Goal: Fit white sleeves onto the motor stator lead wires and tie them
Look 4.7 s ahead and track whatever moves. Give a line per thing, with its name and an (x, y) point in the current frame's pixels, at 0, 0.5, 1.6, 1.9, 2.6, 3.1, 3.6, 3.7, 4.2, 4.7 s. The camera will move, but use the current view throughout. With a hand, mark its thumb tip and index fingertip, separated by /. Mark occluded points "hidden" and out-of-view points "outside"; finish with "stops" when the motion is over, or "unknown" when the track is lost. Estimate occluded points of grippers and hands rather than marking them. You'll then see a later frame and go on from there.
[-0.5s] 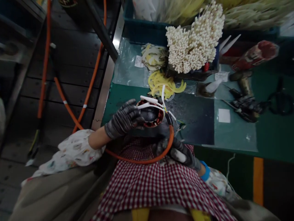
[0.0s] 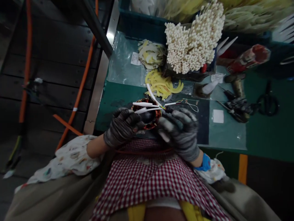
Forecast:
curved yellow insulation strip: hidden hidden hidden hidden hidden hidden hidden hidden (179, 109) (180, 122)
right hand: (162, 125)/(160, 117) (160, 122)/(165, 113) (181, 135)/(177, 134) (183, 135)/(181, 129) (177, 132)/(178, 127) (164, 127)/(159, 122) (152, 129)/(153, 126) (162, 123)/(161, 121) (180, 110)/(173, 103) (171, 126)/(170, 118)

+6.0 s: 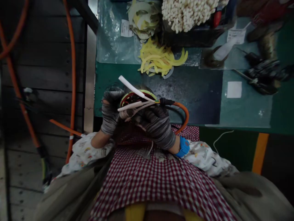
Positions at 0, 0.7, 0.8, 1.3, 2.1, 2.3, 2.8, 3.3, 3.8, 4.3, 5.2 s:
motor stator with white-sleeved leads and orange cable: (136, 104) (135, 105) (134, 105) (146, 105) (151, 102) (151, 100) (159, 98) (161, 94) (143, 90) (140, 92) (146, 93)
left hand: (132, 113)/(122, 96) (133, 122)/(120, 96) (132, 120)/(119, 95) (144, 128)/(128, 96) (153, 118)/(138, 90) (153, 113)/(137, 87) (156, 111)/(149, 84) (153, 108)/(147, 80) (139, 100)/(147, 96) (136, 111)/(147, 100) (150, 105)/(152, 101)
right hand: (136, 117)/(131, 115) (135, 121)/(129, 119) (136, 122)/(130, 122) (149, 112)/(150, 91) (155, 117)/(152, 109) (164, 110)/(155, 104) (166, 110)/(160, 104) (164, 105)/(157, 100) (149, 93)/(145, 94) (194, 30)/(209, 23) (231, 45)/(248, 50)

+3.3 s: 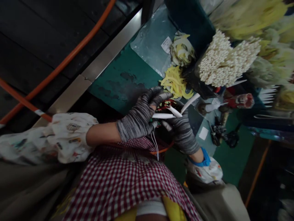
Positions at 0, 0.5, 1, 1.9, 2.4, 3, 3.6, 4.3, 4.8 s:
motor stator with white-sleeved leads and orange cable: (169, 110) (155, 99) (155, 99) (155, 102) (154, 102) (152, 101) (151, 103) (151, 101) (150, 99)
thin white cable tie: hidden hidden hidden hidden (165, 125) (163, 120) (161, 115) hidden hidden
left hand: (156, 118)/(168, 94) (148, 104)/(154, 105) (144, 113)/(154, 109) (153, 113)/(156, 111) (154, 115)/(154, 112) (157, 114)/(158, 111) (157, 115)/(156, 112) (154, 112)/(156, 110) (135, 101)/(148, 107)
right hand: (163, 120)/(159, 113) (161, 105)/(155, 103) (205, 85)/(213, 87) (236, 112)/(239, 120) (176, 136)/(173, 137) (159, 101)/(155, 101) (163, 109)/(161, 107) (150, 107)/(148, 111) (156, 99)/(158, 87)

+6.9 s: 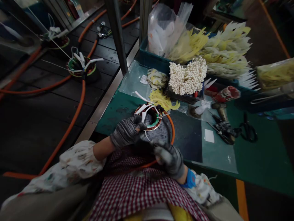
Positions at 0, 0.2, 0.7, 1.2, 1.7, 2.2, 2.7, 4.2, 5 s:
motor stator with white-sleeved leads and orange cable: (148, 117) (148, 119) (148, 118) (148, 118) (149, 117) (146, 117) (149, 118) (150, 130) (165, 127)
small white glue bottle: (200, 110) (200, 110) (200, 110) (200, 110) (200, 110) (200, 110) (200, 109) (157, 147) (178, 140)
thin white cable tie: hidden hidden hidden hidden hidden hidden hidden (149, 157) (162, 151)
thin white cable tie: hidden (148, 130) (147, 133) (150, 129) (148, 127) (148, 123) hidden (160, 146) hidden
left hand: (143, 129)/(143, 127) (143, 129)/(144, 126) (144, 130)/(145, 126) (145, 130)/(145, 126) (144, 130)/(144, 126) (143, 128)/(142, 128) (147, 113)/(149, 108) (143, 139)/(149, 126) (171, 122)/(172, 118)

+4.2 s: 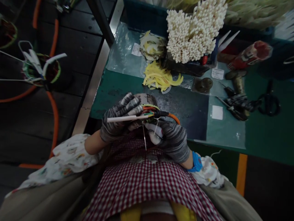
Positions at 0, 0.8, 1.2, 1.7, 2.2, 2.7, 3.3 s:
motor stator with white-sleeved leads and orange cable: (145, 112) (163, 107) (167, 107) (163, 107) (155, 106) (152, 105) (148, 103)
small white glue bottle: (154, 129) (178, 120) (179, 114) (216, 90) (208, 82) stops
thin white cable tie: (145, 139) (160, 132) (170, 127) (155, 131) (143, 136) (139, 136) (132, 127)
thin white cable tie: (156, 127) hidden hidden (175, 121) (166, 129) (159, 126) (152, 123)
left hand: (138, 121)/(143, 107) (169, 100)/(172, 96) (179, 94)/(174, 92) (167, 106)/(168, 95) (158, 111)/(160, 96) (154, 109)/(155, 98) (142, 99)/(152, 88)
right hand: (148, 130)/(146, 129) (171, 118)/(172, 117) (172, 114)/(176, 111) (213, 91)/(212, 85) (190, 110)/(184, 108) (157, 124)/(154, 127) (173, 129)/(172, 120)

